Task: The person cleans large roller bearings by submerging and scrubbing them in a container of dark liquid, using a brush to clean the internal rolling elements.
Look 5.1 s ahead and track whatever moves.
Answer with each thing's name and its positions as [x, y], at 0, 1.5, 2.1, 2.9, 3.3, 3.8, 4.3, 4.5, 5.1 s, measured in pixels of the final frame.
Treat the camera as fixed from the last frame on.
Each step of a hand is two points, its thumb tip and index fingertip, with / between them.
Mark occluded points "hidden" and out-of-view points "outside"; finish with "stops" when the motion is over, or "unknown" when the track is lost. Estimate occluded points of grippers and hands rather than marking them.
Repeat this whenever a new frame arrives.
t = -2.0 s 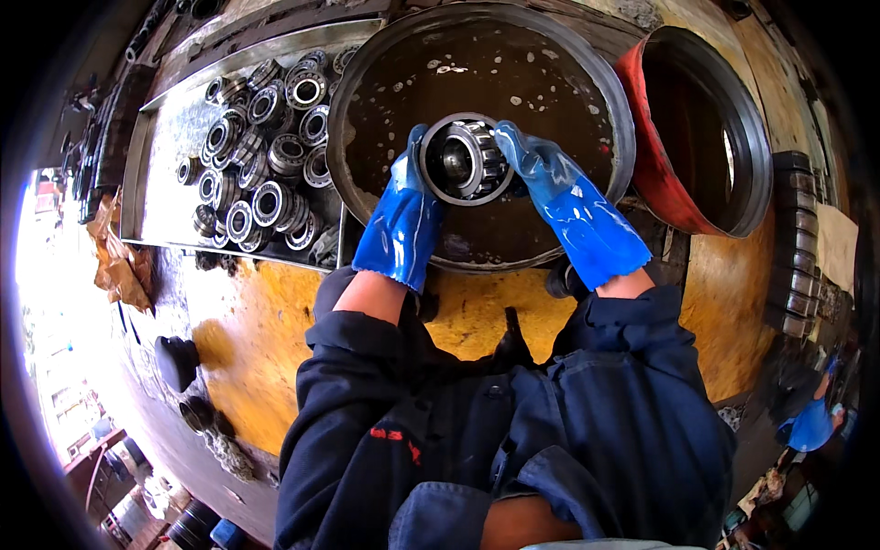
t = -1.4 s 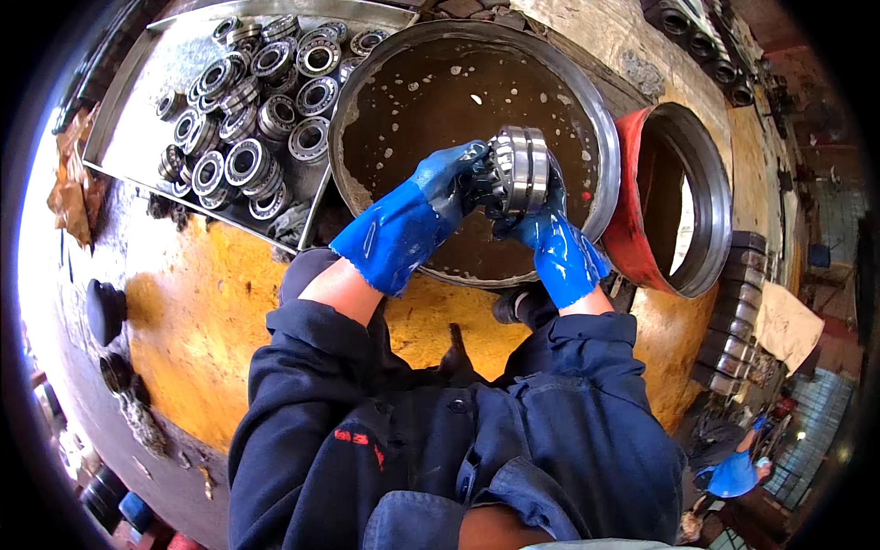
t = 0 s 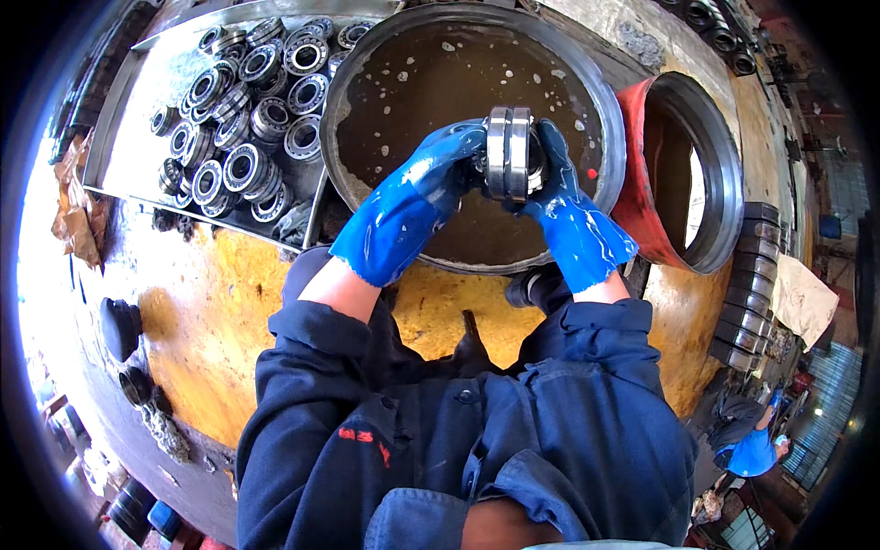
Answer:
steel double-row roller bearing: [510, 155] [485, 181] [297, 93] stops
steel double-row roller bearing: hidden hidden hidden hidden hidden hidden hidden [483, 108] [498, 209]
left hand: [481, 129]/[506, 124] [481, 170]/[490, 166] [355, 77]/[385, 68] [334, 104]/[352, 100] [337, 101]/[356, 102] [345, 99]/[364, 102] [362, 96]/[384, 98] [361, 88]/[383, 89] [441, 104]/[454, 108]
right hand: [545, 130]/[513, 137] [541, 146]/[515, 157] [498, 147]/[496, 153] [487, 115]/[492, 103] [472, 113]/[484, 86] [486, 106]/[488, 89] [486, 101]/[492, 101] [476, 127]/[486, 122] [496, 205]/[502, 203]

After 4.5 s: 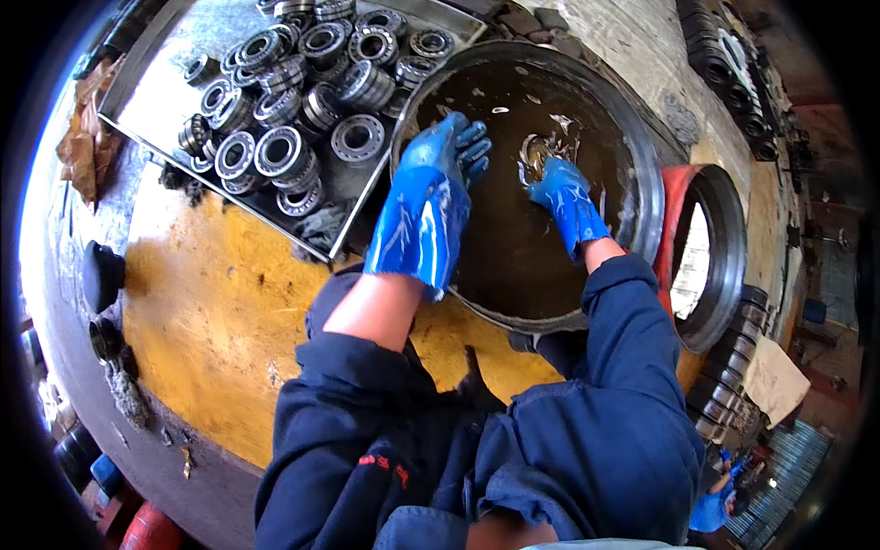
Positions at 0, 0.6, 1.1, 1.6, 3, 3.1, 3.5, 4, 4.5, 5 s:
steel double-row roller bearing: [539, 158] [533, 262] [522, 237] [511, 243] [529, 248] [520, 245] [532, 241] [533, 240] [544, 238] [537, 239]
left hand: [450, 112]/[465, 118] [526, 157]/[532, 161] [501, 249]/[491, 222] [493, 238]/[482, 221] [494, 235]/[490, 220] [490, 238]/[486, 223] [494, 234]/[489, 220] [491, 238]/[488, 221] stops
right hand: [529, 175]/[537, 171] [534, 258]/[537, 256] [526, 233]/[528, 232] [519, 238]/[520, 234] [541, 238]/[544, 236] [536, 236]/[540, 235] [547, 238]/[547, 237] [539, 237]/[540, 231] [547, 242]/[542, 241] [537, 240]/[541, 238]

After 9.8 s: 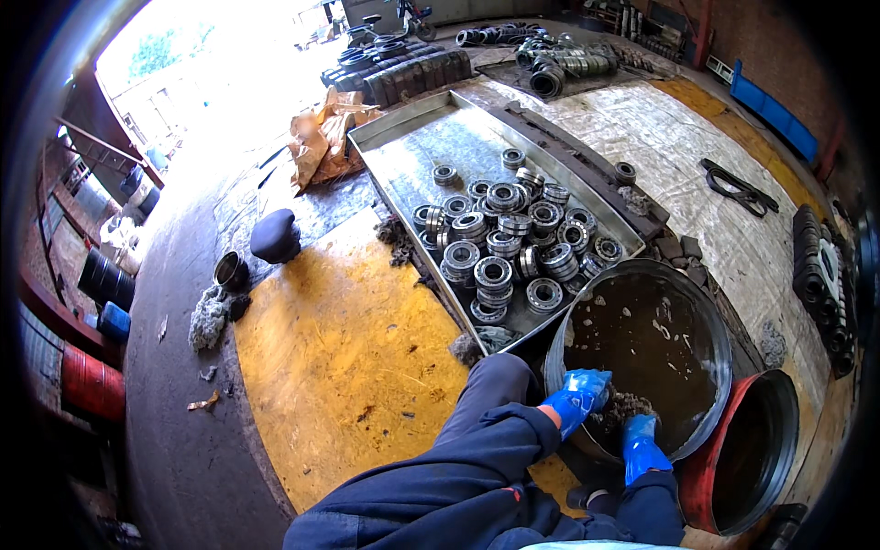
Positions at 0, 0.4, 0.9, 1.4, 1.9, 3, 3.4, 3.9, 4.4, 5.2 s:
right hand: [622, 429]/[626, 429] [625, 423]/[631, 421] [621, 424]/[627, 423] [625, 419]/[626, 416] [628, 419]/[631, 419] [628, 419]/[629, 418] [622, 420]/[626, 419] [614, 414]/[620, 412] [617, 419]/[618, 418] [622, 420]/[623, 418]

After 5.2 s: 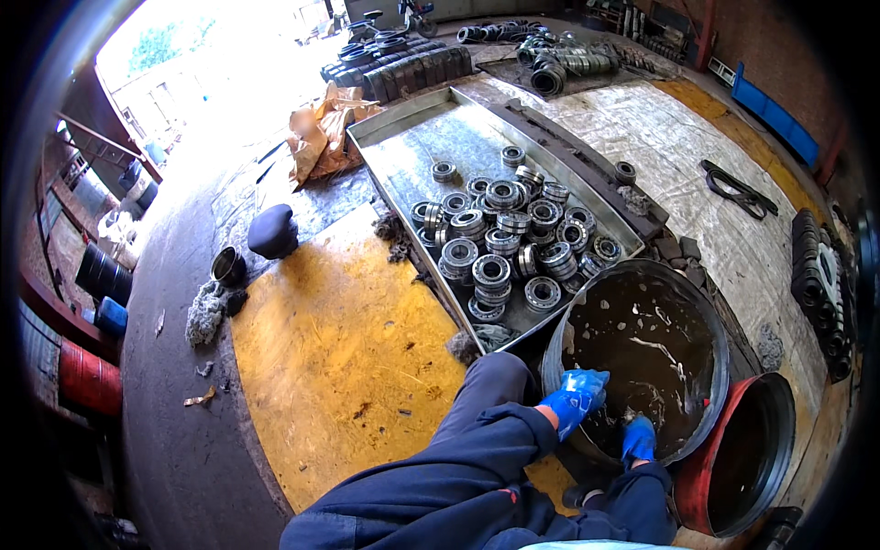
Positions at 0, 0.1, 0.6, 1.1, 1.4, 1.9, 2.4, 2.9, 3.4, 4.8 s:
steel double-row roller bearing: [630, 419] [617, 422] [618, 418] [619, 416] [631, 419] [628, 420] [628, 417] [622, 421] [614, 418] [610, 409]

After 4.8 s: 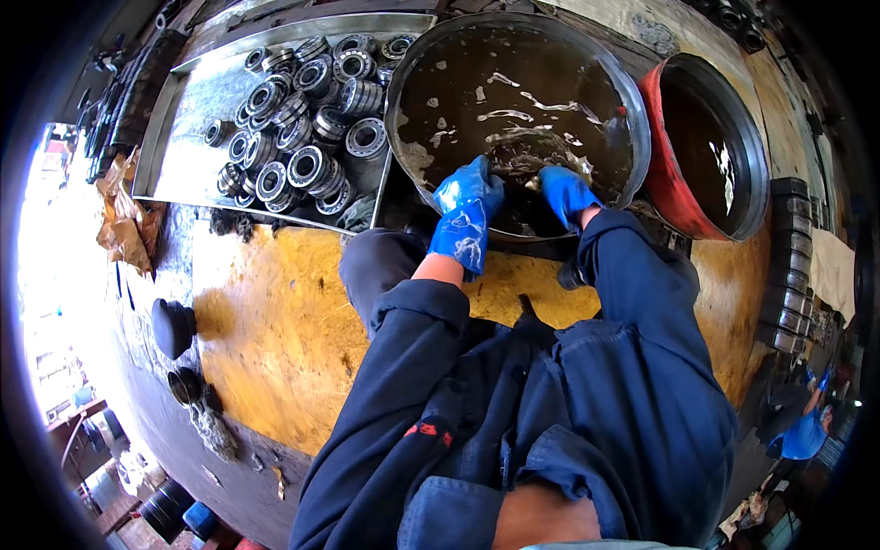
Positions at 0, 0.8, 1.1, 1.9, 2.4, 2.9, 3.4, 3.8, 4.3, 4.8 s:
steel double-row roller bearing: [528, 183] [518, 191] [525, 190] [558, 154] [549, 161] [541, 156] [511, 165] [506, 168] [510, 174] [504, 176]
left hand: [497, 179]/[487, 168] [495, 181]/[483, 166] [488, 182]/[477, 168] [492, 176]/[482, 164] [473, 182]/[462, 170] [453, 126]/[452, 132] [475, 123]/[505, 142] [481, 131]/[514, 144] [488, 139]/[519, 156] [485, 144]/[512, 156]
right hand: [535, 183]/[539, 182] [530, 190]/[530, 186] [525, 191]/[524, 184] [576, 157]/[580, 155] [560, 174]/[555, 177] [555, 164]/[553, 162] [537, 171]/[527, 163] [540, 175]/[524, 167] [542, 183]/[533, 181] [531, 183]/[532, 185]

